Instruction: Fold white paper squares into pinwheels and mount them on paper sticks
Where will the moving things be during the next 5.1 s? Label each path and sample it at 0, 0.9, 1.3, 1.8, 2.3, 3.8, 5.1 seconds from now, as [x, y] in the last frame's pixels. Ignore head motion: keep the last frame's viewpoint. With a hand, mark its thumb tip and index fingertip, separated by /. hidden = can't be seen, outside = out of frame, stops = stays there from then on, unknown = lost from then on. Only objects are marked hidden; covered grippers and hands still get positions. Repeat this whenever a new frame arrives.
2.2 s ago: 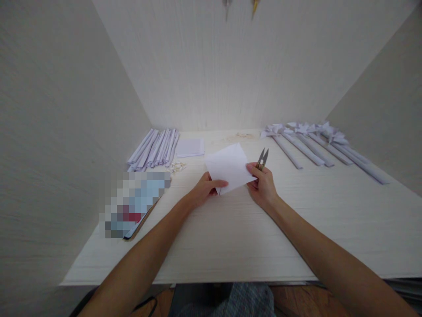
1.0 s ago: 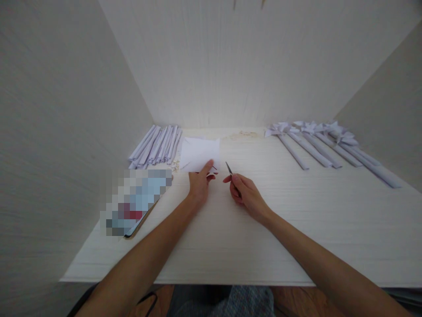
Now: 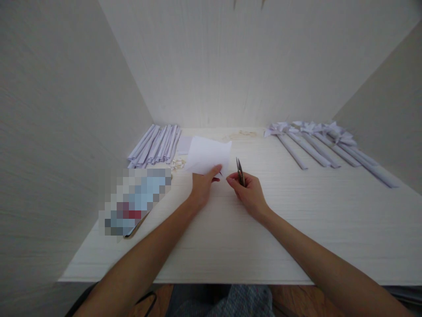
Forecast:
white paper square with corner slits: [208, 156] [215, 156] [215, 157] [202, 157] [199, 159] [196, 158] [216, 157]
small metal thread snips: [241, 173] [242, 173] [241, 173] [234, 177] [228, 183] [233, 176] [245, 171]
left hand: [221, 166]/[215, 161] [228, 171]/[223, 167] [228, 171]/[224, 169] [217, 164]/[218, 167] [215, 162]/[215, 165] [213, 161]/[212, 163] [226, 168]/[222, 169]
right hand: [227, 179]/[228, 183] [227, 177]/[233, 183] [228, 177]/[234, 185] [234, 172]/[226, 180] [225, 179]/[221, 188] [230, 174]/[227, 180] [232, 172]/[235, 179]

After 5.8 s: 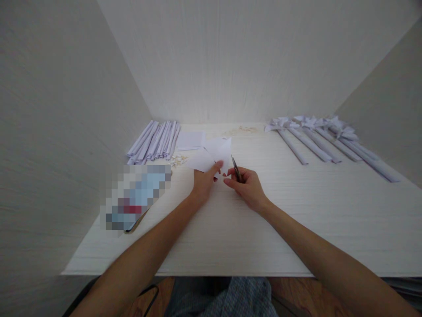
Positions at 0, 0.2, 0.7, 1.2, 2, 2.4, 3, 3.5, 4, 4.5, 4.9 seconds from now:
white paper square with corner slits: [212, 156] [212, 156] [213, 155] [214, 155] [215, 155] [215, 155] [217, 155] [217, 155] [202, 153] stops
small metal thread snips: [237, 171] [239, 169] [239, 168] [239, 170] [238, 169] [239, 168] [241, 167] [240, 166] [235, 173] [226, 177] [227, 177]
left hand: [222, 162]/[218, 166] [223, 162]/[219, 166] [226, 164]/[222, 167] [227, 164]/[222, 165] [227, 164]/[223, 166] [227, 164]/[223, 166] [229, 166]/[224, 166] [228, 165]/[225, 170] [215, 157]/[213, 164] stops
right hand: [223, 179]/[226, 177] [224, 175]/[228, 177] [226, 172]/[233, 180] [224, 174]/[235, 181] [226, 173]/[237, 182] [226, 173]/[236, 182] [226, 174]/[237, 182] [229, 170]/[231, 179] [233, 164]/[227, 175] [223, 174]/[221, 184] [224, 173]/[222, 184]

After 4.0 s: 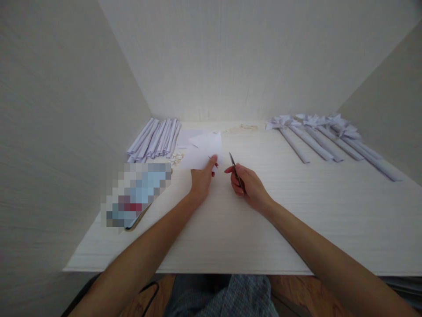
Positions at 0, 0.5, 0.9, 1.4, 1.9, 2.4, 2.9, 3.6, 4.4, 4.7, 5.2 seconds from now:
white paper square with corner slits: [202, 151] [199, 150] [199, 150] [199, 150] [200, 150] [196, 150] [218, 152] [227, 153] [227, 154] [225, 154] [213, 149]
small metal thread snips: [236, 172] [227, 176] [228, 176] [228, 176] [227, 176] [226, 177] [241, 165] [257, 157] [258, 158] [256, 158] [247, 162]
left hand: [216, 156]/[214, 162] [214, 154]/[215, 159] [215, 154]/[215, 159] [215, 153]/[215, 158] [215, 153]/[216, 159] [211, 152]/[211, 154] [229, 163]/[226, 170] [222, 161]/[220, 164] [232, 168]/[229, 165] [233, 168]/[229, 165] [225, 162]/[220, 161]
right hand: [234, 163]/[228, 173] [223, 172]/[221, 183] [225, 172]/[223, 182] [224, 172]/[223, 182] [224, 173]/[224, 182] [224, 172]/[222, 181] [229, 170]/[237, 174] [243, 163]/[250, 166] [243, 160]/[252, 170] [242, 160]/[248, 168] [234, 171]/[238, 173]

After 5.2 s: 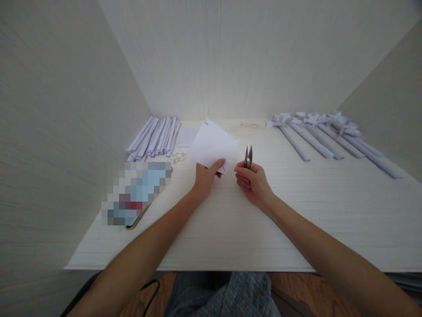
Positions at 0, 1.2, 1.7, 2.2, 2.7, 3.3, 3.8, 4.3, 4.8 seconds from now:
white paper square with corner slits: [213, 147] [209, 147] [212, 148] [216, 147] [217, 147] [217, 148] [199, 150] stops
small metal thread snips: [248, 159] [247, 162] [243, 163] [244, 163] [244, 162] [245, 163] [231, 172] [229, 176] [229, 177]
left hand: [225, 160]/[220, 159] [223, 157]/[217, 156] [225, 158]/[220, 157] [228, 160]/[224, 162] [229, 161]/[224, 159] [230, 162]/[225, 163] [216, 153]/[215, 156] stops
right hand: [234, 169]/[239, 171] [232, 174]/[237, 176] [228, 171]/[228, 171] [227, 170]/[230, 172] [228, 168]/[232, 173] [229, 169]/[233, 173] [229, 168]/[221, 174] [224, 171]/[220, 180] [224, 171]/[221, 181]

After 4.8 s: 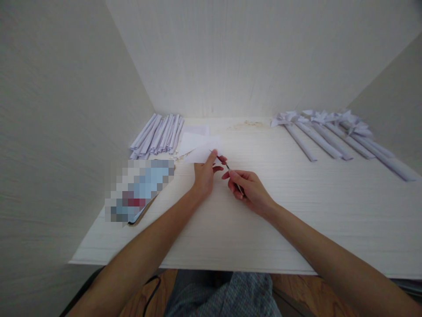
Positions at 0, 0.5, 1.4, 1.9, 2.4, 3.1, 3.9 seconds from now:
white paper square with corner slits: [200, 149] [202, 148] [202, 148] [203, 147] [200, 148] [202, 148] [209, 150]
small metal thread snips: [233, 176] [233, 175] [234, 174] [234, 174] [231, 176] [251, 156] [227, 127]
right hand: [228, 170]/[224, 180] [228, 169]/[226, 180] [229, 169]/[226, 179] [228, 171]/[227, 180] [227, 171]/[225, 179] [250, 155]/[250, 154] [227, 129]/[227, 128]

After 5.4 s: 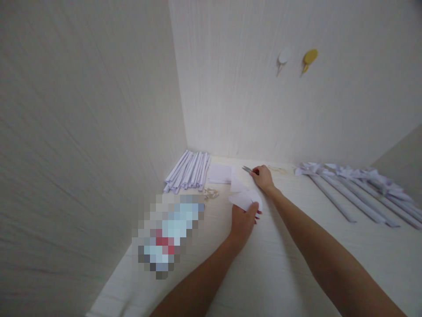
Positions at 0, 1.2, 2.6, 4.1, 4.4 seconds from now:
white paper square with corner slits: [245, 195] [244, 194] [255, 199] [261, 201] [260, 203]
left hand: [256, 204]/[258, 208] [262, 204]/[258, 207] [270, 213]/[263, 213] [270, 214]/[264, 215] [257, 201]/[250, 196]
right hand: [251, 172]/[251, 173] [283, 204]/[283, 212] [269, 228]/[273, 227] [270, 223]/[274, 230] [268, 226]/[275, 232]

